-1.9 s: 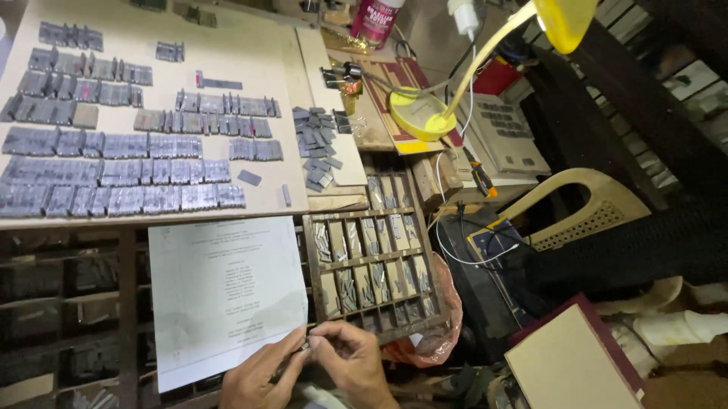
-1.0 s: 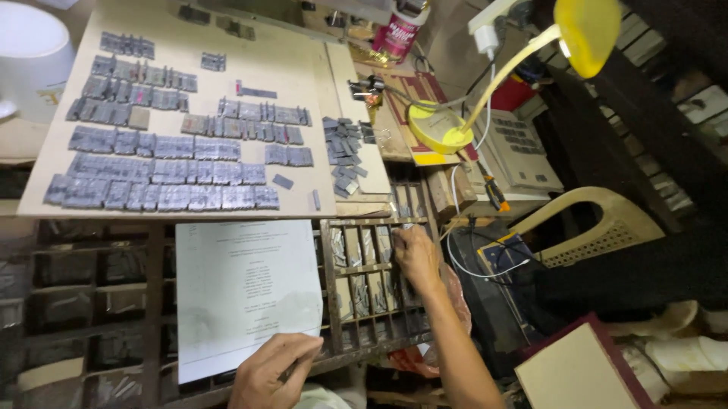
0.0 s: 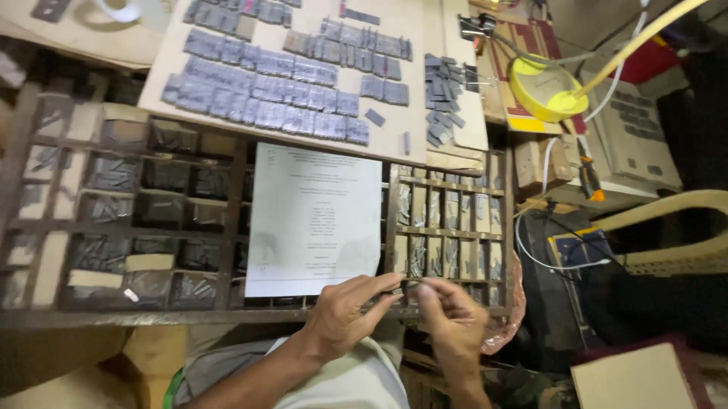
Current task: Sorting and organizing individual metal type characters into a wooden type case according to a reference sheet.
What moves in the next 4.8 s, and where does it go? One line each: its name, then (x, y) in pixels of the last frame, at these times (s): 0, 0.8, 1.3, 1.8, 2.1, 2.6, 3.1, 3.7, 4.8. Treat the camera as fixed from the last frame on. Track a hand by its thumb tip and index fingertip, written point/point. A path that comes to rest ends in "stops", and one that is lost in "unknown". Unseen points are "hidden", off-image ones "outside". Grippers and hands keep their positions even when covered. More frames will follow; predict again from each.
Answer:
short line of metal type: (398, 290) hidden hidden hidden hidden hidden hidden hidden (390, 320)
left hand: (395, 302)/(400, 275) (385, 315)/(396, 300) (390, 314)/(398, 295) (388, 307)/(396, 290) (380, 301)/(384, 285) (380, 303)/(387, 288) (375, 302)/(382, 286) (372, 302)/(382, 286) (389, 326)/(405, 297)
right hand: (421, 291)/(420, 281) (469, 268)/(469, 260) (484, 270)/(481, 270) (469, 272)/(469, 264) (446, 287)/(445, 277) (439, 276)/(436, 272) (442, 283)/(441, 279) (442, 275)/(440, 275) (392, 306)/(384, 310)

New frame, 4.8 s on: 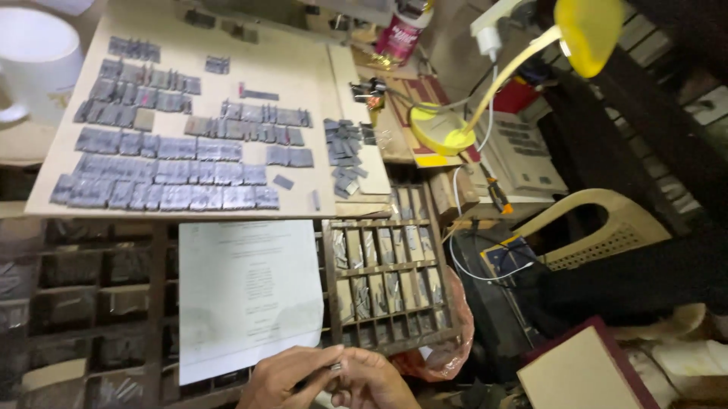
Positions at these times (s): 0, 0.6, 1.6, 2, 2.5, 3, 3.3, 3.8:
short line of metal type: (337, 368) hidden (318, 345) (315, 342) (317, 348) stops
left hand: (336, 374)/(345, 341) (315, 357)/(329, 340) (318, 350)/(317, 327) (322, 351)/(318, 330) (322, 357)/(318, 329) (321, 358)/(317, 330) (321, 359)/(318, 332) (321, 360)/(318, 336)
right hand: (338, 353)/(331, 359) (403, 214)/(400, 211) (329, 345)/(321, 334) (334, 351)/(325, 342) (330, 357)/(321, 347) stops

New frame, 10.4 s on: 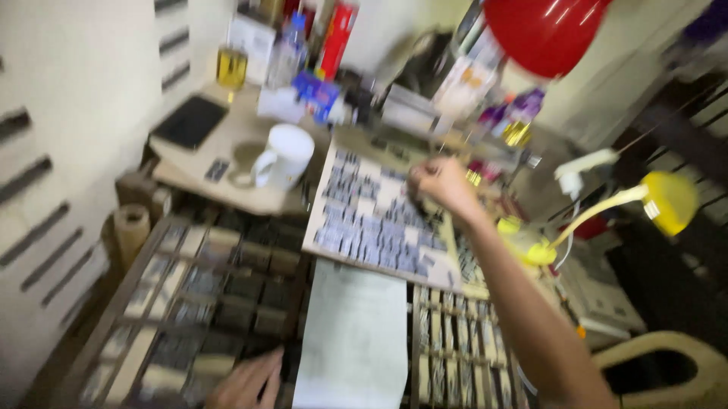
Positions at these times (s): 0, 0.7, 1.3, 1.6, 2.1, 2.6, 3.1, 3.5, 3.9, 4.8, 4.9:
printed reference sheet: (355, 339) (355, 339) (355, 339) (355, 339) (355, 339) (355, 339) (355, 339) (363, 329) (364, 325) (371, 332) (375, 338)
left hand: (279, 370)/(283, 353) (272, 369)/(279, 356) (274, 367)/(279, 355) (273, 370)/(280, 356) (272, 378)/(278, 363) (280, 383)/(273, 382) outside (301, 401)/(302, 396) (307, 381)/(316, 373) outside/(347, 393) outside/(384, 402)
right hand: (416, 177)/(410, 191) (398, 176)/(399, 178) (404, 177)/(402, 178) (452, 195)/(450, 198) (474, 239)/(471, 235) (466, 369)/(459, 381) (435, 392)/(433, 395) outside outside outside/(429, 403) outside/(441, 394)

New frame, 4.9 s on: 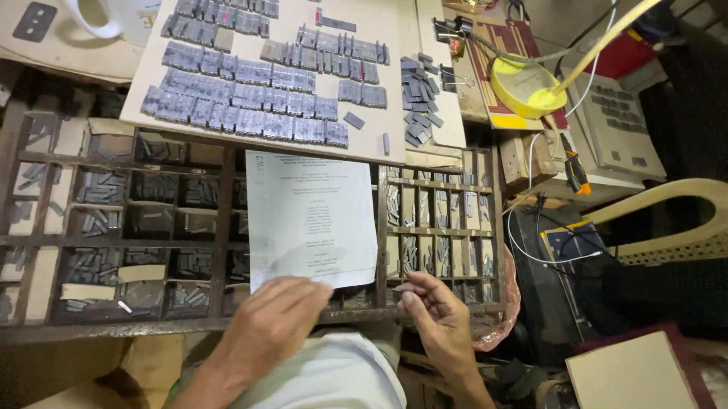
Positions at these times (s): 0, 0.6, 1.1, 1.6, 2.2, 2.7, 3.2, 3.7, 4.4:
small bunch of metal type pieces: hidden hidden hidden hidden (375, 282) (376, 306) (362, 304) (349, 302) (352, 310)
left hand: (321, 307)/(331, 292) (351, 312)/(364, 291) (346, 307)/(363, 289) (355, 303)/(361, 275) (374, 296)/(377, 271) (365, 317)/(372, 303) (349, 320)/(361, 305) (348, 311)/(350, 287) (353, 320)/(346, 285)
right hand: (408, 298)/(406, 275) (415, 247)/(406, 235) (436, 170)/(433, 172) (429, 238)/(422, 230) (425, 276)/(419, 267) (380, 314)/(369, 309) (391, 273)/(391, 257) (390, 272)/(393, 269) (393, 273)/(396, 271)

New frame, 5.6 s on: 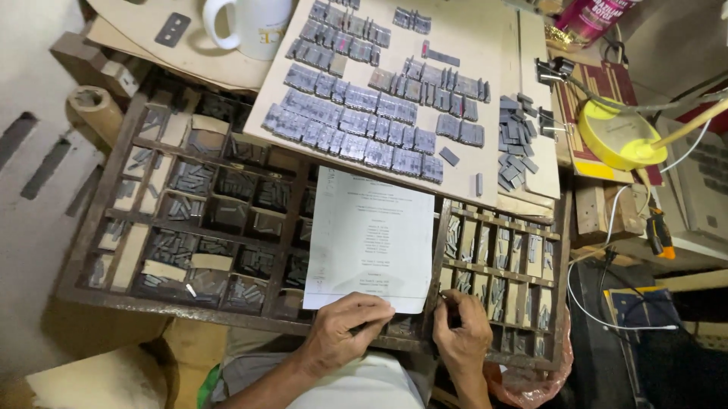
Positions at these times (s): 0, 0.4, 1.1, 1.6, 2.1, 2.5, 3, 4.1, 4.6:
right hand: (444, 304)/(447, 294) (443, 302)/(449, 292) (444, 300)/(447, 292) (444, 301)/(448, 292) (437, 309)/(437, 303) (397, 322)/(391, 316) (471, 303)/(463, 299) (511, 199)/(506, 194) (515, 224)/(509, 211)

